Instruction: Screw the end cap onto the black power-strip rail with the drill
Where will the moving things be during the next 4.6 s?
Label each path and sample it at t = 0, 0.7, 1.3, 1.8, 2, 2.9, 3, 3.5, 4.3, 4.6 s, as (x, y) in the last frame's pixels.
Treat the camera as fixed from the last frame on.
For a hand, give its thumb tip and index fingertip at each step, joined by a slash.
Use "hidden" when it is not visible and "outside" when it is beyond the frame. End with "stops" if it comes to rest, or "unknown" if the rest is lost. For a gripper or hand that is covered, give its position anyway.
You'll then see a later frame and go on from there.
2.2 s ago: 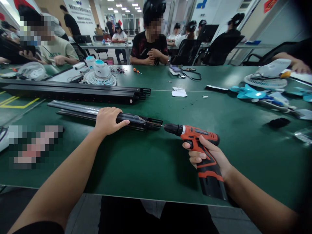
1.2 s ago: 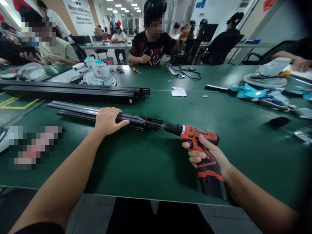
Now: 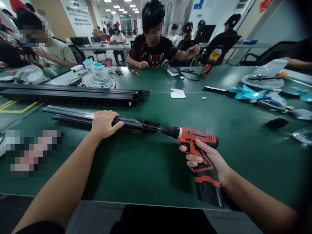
left hand: (123, 121)/(119, 118) (121, 119)/(120, 118) (136, 123)/(135, 120) (136, 122)/(134, 121) (136, 121)/(134, 121) (136, 123)/(134, 119) (136, 123)/(134, 119) (137, 126)/(133, 119) stops

